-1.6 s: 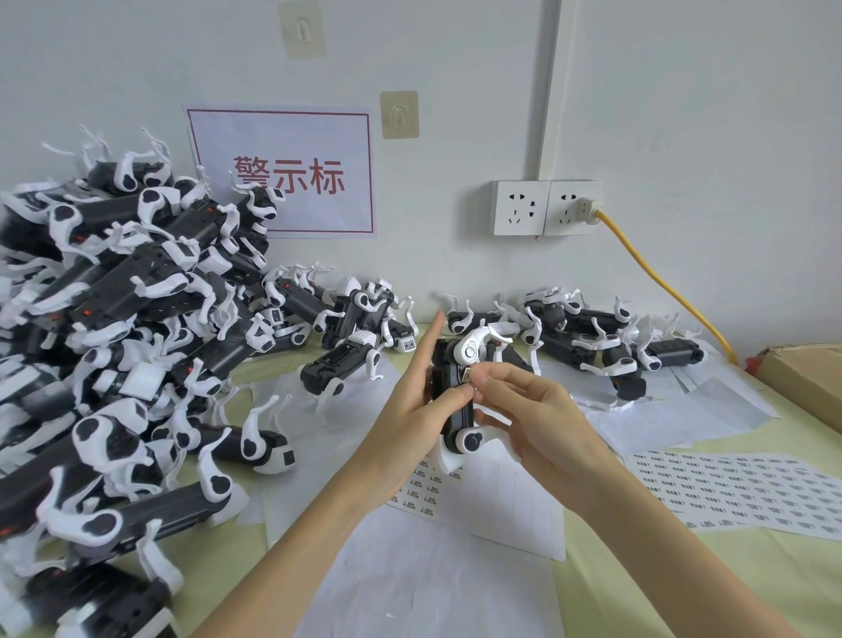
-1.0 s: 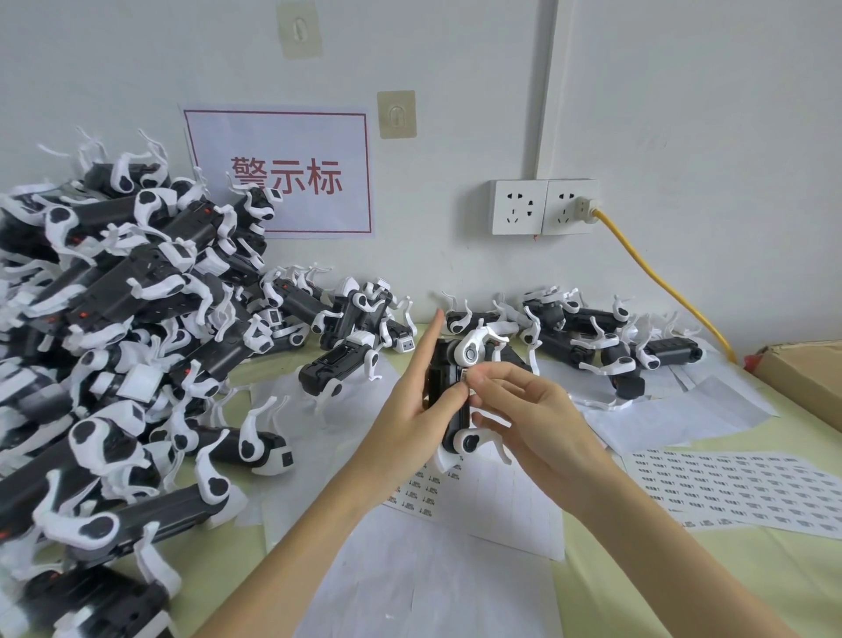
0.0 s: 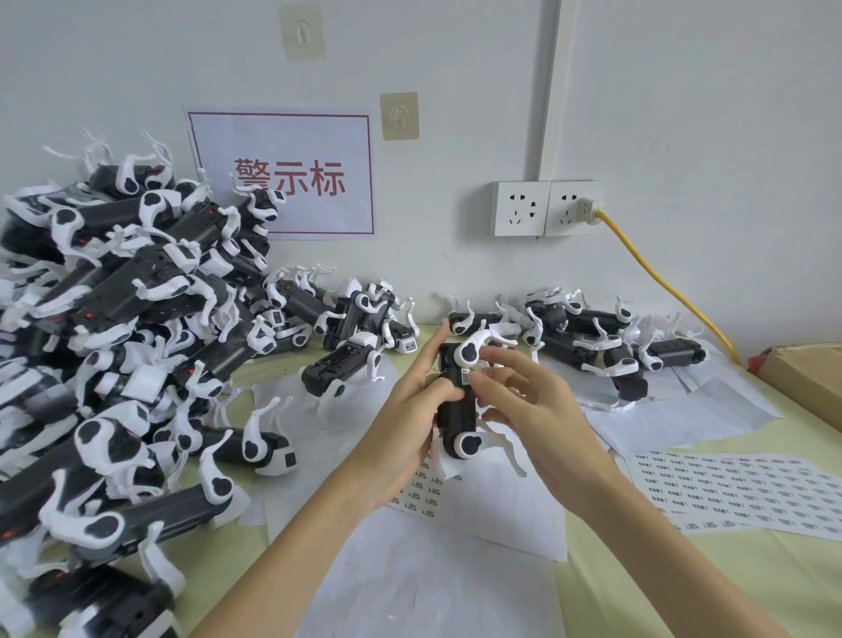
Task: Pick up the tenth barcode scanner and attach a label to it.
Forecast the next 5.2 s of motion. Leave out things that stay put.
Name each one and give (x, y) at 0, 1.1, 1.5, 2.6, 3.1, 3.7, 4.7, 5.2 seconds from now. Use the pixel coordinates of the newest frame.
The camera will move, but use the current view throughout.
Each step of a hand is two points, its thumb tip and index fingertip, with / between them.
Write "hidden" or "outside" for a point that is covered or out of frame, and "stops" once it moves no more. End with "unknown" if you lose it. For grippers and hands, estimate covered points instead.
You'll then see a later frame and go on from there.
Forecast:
black and white robot dog toy: (457, 400) (444, 409) (433, 396) hidden hidden hidden hidden hidden
black and white robot dog toy: (338, 366) (338, 366) (338, 366) (348, 366) (365, 342) (452, 375) (490, 367) (464, 369)
left hand: (454, 392)/(455, 326) (452, 398)/(456, 321) (454, 402)/(446, 312) (338, 399)/(331, 366) (376, 357)/(355, 326) (436, 356)/(433, 342) (487, 399)/(471, 331) (437, 367)/(432, 336)
right hand: (470, 374)/(471, 354) (461, 397)/(464, 373) (486, 388)/(486, 355) (709, 317)/(706, 325) (445, 425)/(437, 385) (486, 363)/(473, 351) (480, 375)/(472, 377) (497, 362)/(470, 375)

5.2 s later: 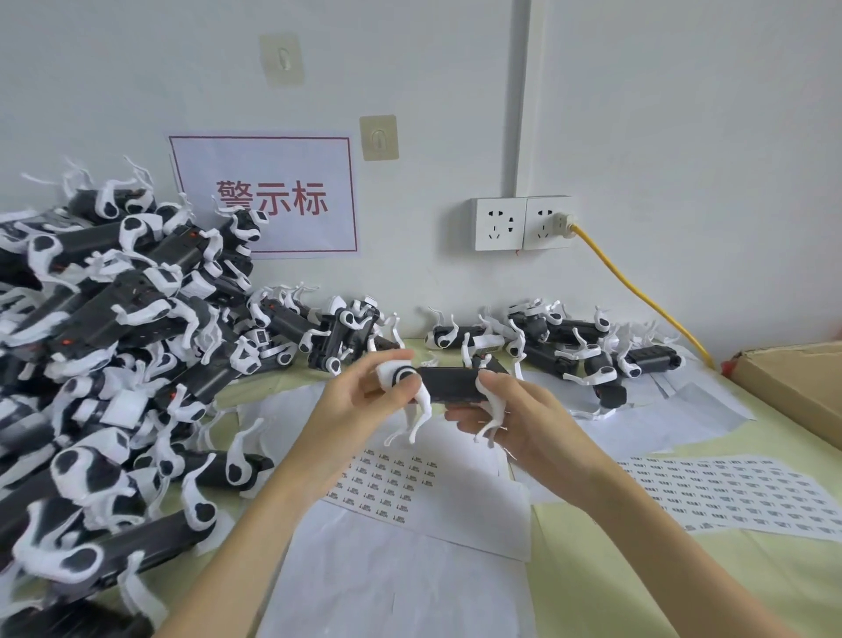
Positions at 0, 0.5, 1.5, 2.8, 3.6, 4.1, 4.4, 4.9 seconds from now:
black and white robot dog toy: (445, 384) (434, 386) (448, 374) (374, 367) (386, 376) (393, 382) stops
white sheet of small labels: (429, 491) (429, 491) (429, 491) (431, 502) (453, 489) stops
left hand: (419, 382)/(415, 352) (410, 423)/(408, 347) (393, 340)/(415, 356) (391, 383)/(418, 348) (420, 441)/(431, 366) (418, 451)/(433, 376) stops
right hand: (477, 376)/(454, 389) (459, 431)/(464, 367) (493, 365)/(474, 368) (430, 477)/(425, 460) (450, 451)/(438, 450) (454, 460)/(440, 456) (449, 461)/(429, 457) (448, 466)/(432, 467)

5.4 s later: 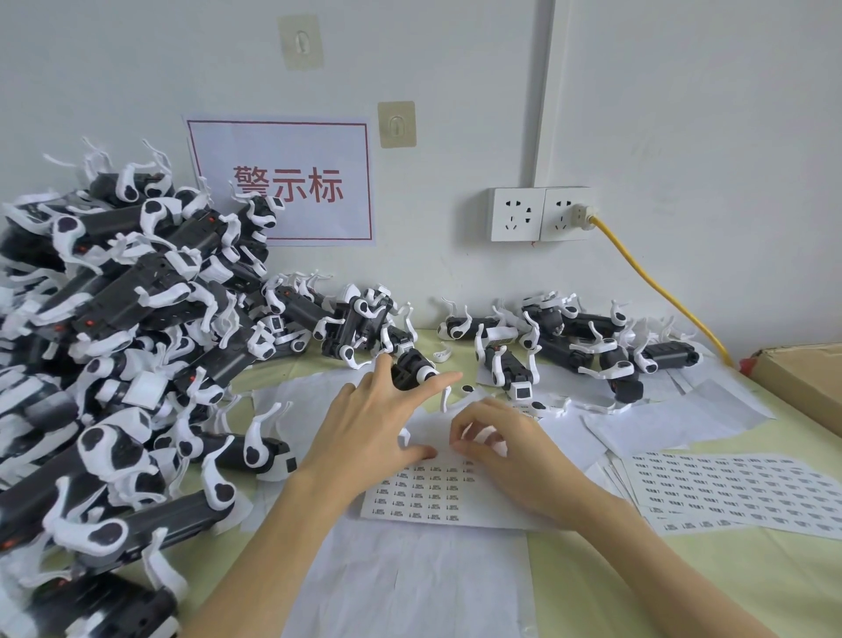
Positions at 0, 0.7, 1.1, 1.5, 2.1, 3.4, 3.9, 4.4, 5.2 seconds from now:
black and white robot dog toy: (410, 371) (440, 373) (456, 391) (463, 396) (468, 398) (476, 395) (458, 398) (454, 409) (461, 406)
left hand: (434, 443)/(452, 363) (493, 393)/(439, 304) (462, 403)/(460, 323) (455, 390)/(468, 329) (464, 391)/(480, 334) (469, 406)/(485, 335) (464, 390)/(465, 329) (464, 384)/(469, 353) (465, 381)/(477, 341)
right hand: (459, 443)/(455, 445) (484, 367)/(487, 353) (476, 378)/(501, 352) (477, 379)/(500, 352) (475, 385)/(496, 365) (477, 388)/(501, 378) (494, 380)/(505, 374) (482, 390)/(509, 389) (488, 388)/(506, 386)

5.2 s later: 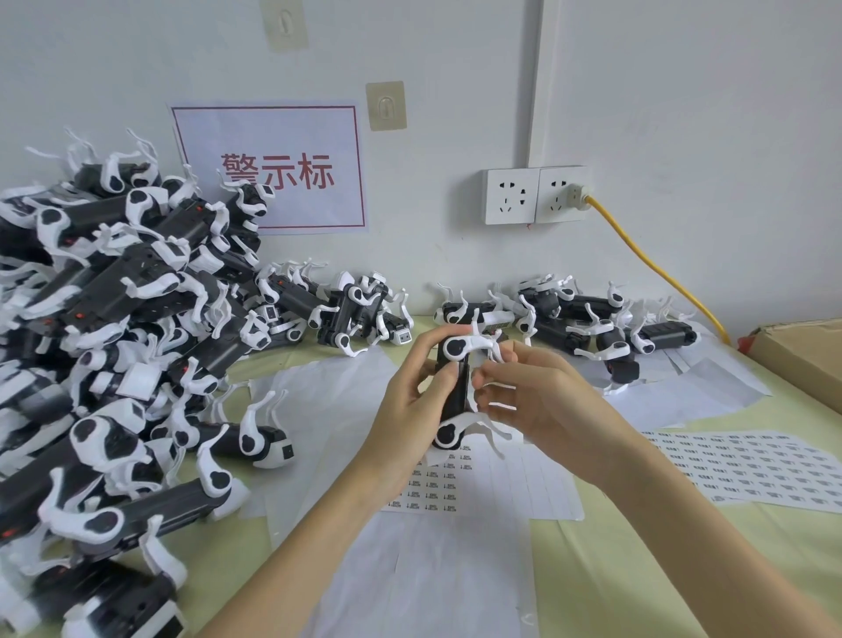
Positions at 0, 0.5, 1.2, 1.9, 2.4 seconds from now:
black and white robot dog toy: (454, 389) (453, 392) (465, 354) (450, 358) outside
left hand: (457, 365)/(468, 324) (452, 400)/(457, 327) (443, 354)/(439, 343) (434, 343)/(422, 321) (376, 310)/(411, 331)
right hand: (480, 371)/(498, 368) (452, 387)/(454, 350) (486, 367)/(484, 318) (472, 373)/(464, 358) outside

